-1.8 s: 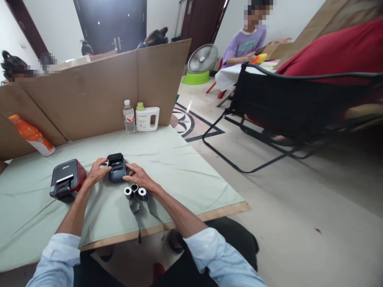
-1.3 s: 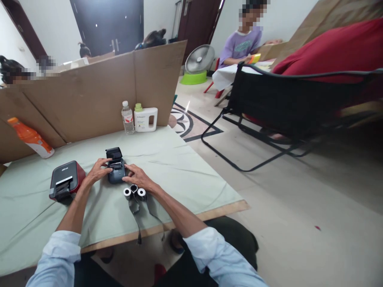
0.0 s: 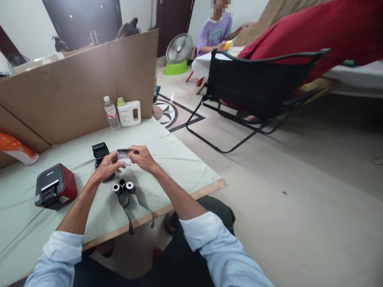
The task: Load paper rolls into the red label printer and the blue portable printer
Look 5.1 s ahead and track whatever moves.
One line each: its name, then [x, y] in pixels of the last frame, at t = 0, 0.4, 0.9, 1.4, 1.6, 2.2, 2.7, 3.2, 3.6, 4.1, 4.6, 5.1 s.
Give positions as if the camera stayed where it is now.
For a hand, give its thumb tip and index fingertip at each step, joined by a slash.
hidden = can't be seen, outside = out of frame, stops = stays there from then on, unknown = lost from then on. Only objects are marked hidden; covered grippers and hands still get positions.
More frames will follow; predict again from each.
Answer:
blue portable printer: [102, 162] [102, 162] [102, 162] [102, 162] [102, 162] [102, 162] [102, 162] [102, 162] [102, 162] [102, 162] [102, 162] [101, 171]
thin paper roll with black core: [123, 184] [123, 184] [123, 184] [123, 184] [123, 184] [123, 184] [122, 182] [109, 166] [103, 158] [101, 166] [103, 167] [104, 168]
white paper roll with short gray tail: [124, 159] [134, 173] [136, 179] [135, 180] [135, 180] [135, 180] [135, 180] [135, 180] [135, 180] hidden hidden hidden
left hand: [125, 163]/[124, 160] [129, 174]/[136, 174] [135, 178]/[142, 176] [119, 192]/[118, 183] [117, 192]/[117, 185] [119, 183]/[122, 178] [115, 178]/[123, 178] [102, 165]/[108, 163] [97, 161]/[105, 155] [95, 167]/[101, 160] [98, 167]/[103, 161] [98, 168]/[105, 166]
right hand: [124, 154]/[125, 157] [139, 159]/[142, 165] [137, 159]/[138, 163] [135, 162]/[137, 166] [134, 165]/[136, 168] [133, 165]/[136, 168] [131, 165]/[133, 168] [113, 168]/[112, 164] [104, 157]/[107, 156] [104, 171]/[104, 165] [106, 174]/[105, 169] [109, 180]/[104, 171]

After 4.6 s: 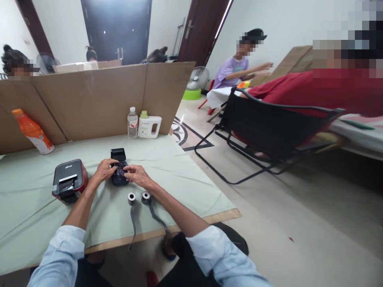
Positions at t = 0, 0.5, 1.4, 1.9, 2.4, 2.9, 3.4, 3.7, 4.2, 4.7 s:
left hand: [114, 168]/[120, 163] [113, 169]/[120, 168] [113, 175]/[117, 167] [112, 178]/[120, 170] [117, 178]/[121, 170] [115, 172]/[120, 171] [113, 157]/[111, 146] [112, 161]/[116, 154] [115, 181]/[115, 166] [118, 183]/[115, 167]
right hand: [123, 176]/[122, 171] [124, 183]/[120, 173] [123, 183]/[121, 174] [122, 180]/[120, 173] [122, 176]/[120, 171] [121, 173]/[120, 173] [122, 175]/[122, 178] [122, 177]/[122, 179] [122, 180]/[122, 167] [125, 184]/[123, 169]

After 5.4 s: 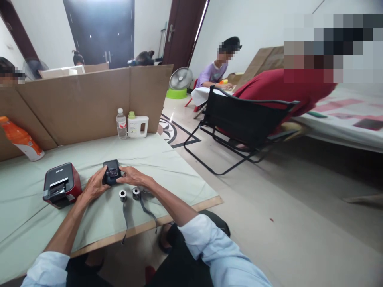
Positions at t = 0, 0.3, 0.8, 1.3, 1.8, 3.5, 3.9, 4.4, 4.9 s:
blue portable printer: [112, 172] [126, 165] [136, 167] stops
red label printer with black lid: [62, 185] [62, 185] [62, 185] [62, 185] [62, 185] [96, 181] [101, 177] stops
left hand: [107, 185]/[107, 166] [122, 179]/[122, 160] [128, 179]/[129, 162] [127, 197]/[129, 190] [131, 200]/[130, 188] [102, 190]/[93, 173] [98, 189]/[93, 173] [93, 191]/[92, 175] [94, 188]/[94, 178]
right hand: [117, 181]/[119, 177] [132, 171]/[131, 169] [144, 180]/[142, 170] [142, 192]/[137, 186] [140, 200]/[137, 191] [103, 190]/[100, 178] [111, 185]/[107, 169] [115, 186]/[109, 166] [114, 185]/[109, 166]

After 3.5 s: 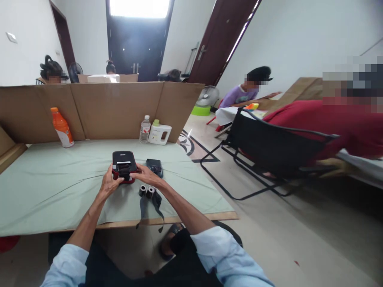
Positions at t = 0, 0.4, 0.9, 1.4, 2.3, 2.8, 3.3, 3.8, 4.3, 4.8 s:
red label printer with black lid: [124, 167] [128, 166] [129, 166] [129, 164] [130, 163] stops
paper roll with long black tail: hidden hidden hidden hidden [128, 166] [127, 166] [125, 154] [129, 155] [151, 165] [167, 185]
left hand: [124, 178]/[118, 162] [121, 177]/[118, 163] [117, 177]/[118, 163] [119, 174]/[120, 166] [120, 173]/[119, 166] [119, 171]/[121, 164] [128, 161]/[126, 159] [131, 161]/[131, 156] [147, 169]/[151, 167] [161, 187]/[166, 190]
right hand: [130, 175]/[125, 166] [134, 175]/[132, 161] [136, 177]/[134, 159] [135, 176]/[133, 159] [134, 174]/[134, 159] [131, 168]/[126, 163] [129, 148]/[126, 151] [132, 142]/[131, 146] [173, 159]/[173, 161] [193, 213]/[191, 215]

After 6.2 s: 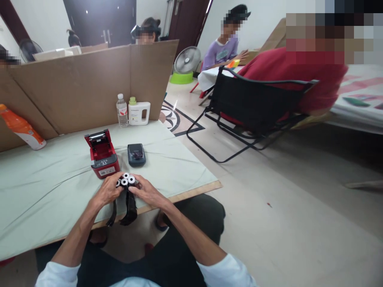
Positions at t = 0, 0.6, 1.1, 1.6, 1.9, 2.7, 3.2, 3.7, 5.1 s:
paper roll with dark tail: [119, 183] [117, 184] [118, 184] [118, 184] [107, 182] [101, 155] [103, 159] stops
left hand: [121, 187]/[127, 175] [116, 185]/[123, 177] [116, 182]/[124, 181] [113, 188]/[119, 186] [108, 184]/[110, 185] [97, 154]/[95, 156] [99, 157]/[100, 153] [98, 158]/[102, 158] [101, 160]/[105, 161]
right hand: [130, 188]/[127, 176] [133, 182]/[132, 170] [131, 181]/[128, 172] [131, 181]/[128, 172] [130, 178]/[127, 170] [106, 166]/[106, 151] [110, 172]/[102, 162] [113, 173]/[103, 166] [112, 168]/[107, 170]

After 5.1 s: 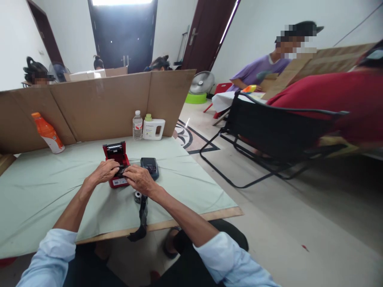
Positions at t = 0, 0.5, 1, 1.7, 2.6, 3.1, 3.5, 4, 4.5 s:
red label printer with black lid: [118, 169] [118, 169] [118, 169] [118, 169] [120, 168] [119, 169] [119, 167] [112, 170] [79, 174]
left hand: [117, 168]/[120, 170] [115, 167]/[117, 169] [108, 153]/[108, 145] [113, 179]/[112, 166] [116, 181]/[112, 167] [115, 179]/[111, 166] [116, 180]/[112, 167] [109, 180]/[104, 166] [78, 184]/[72, 171]
right hand: [126, 177]/[122, 178] [126, 179]/[121, 179] [125, 181]/[122, 181] [126, 181]/[124, 182] [128, 180]/[125, 165] [128, 179]/[125, 164] [128, 179]/[125, 165] [120, 178]/[116, 160] [89, 181]/[85, 165]

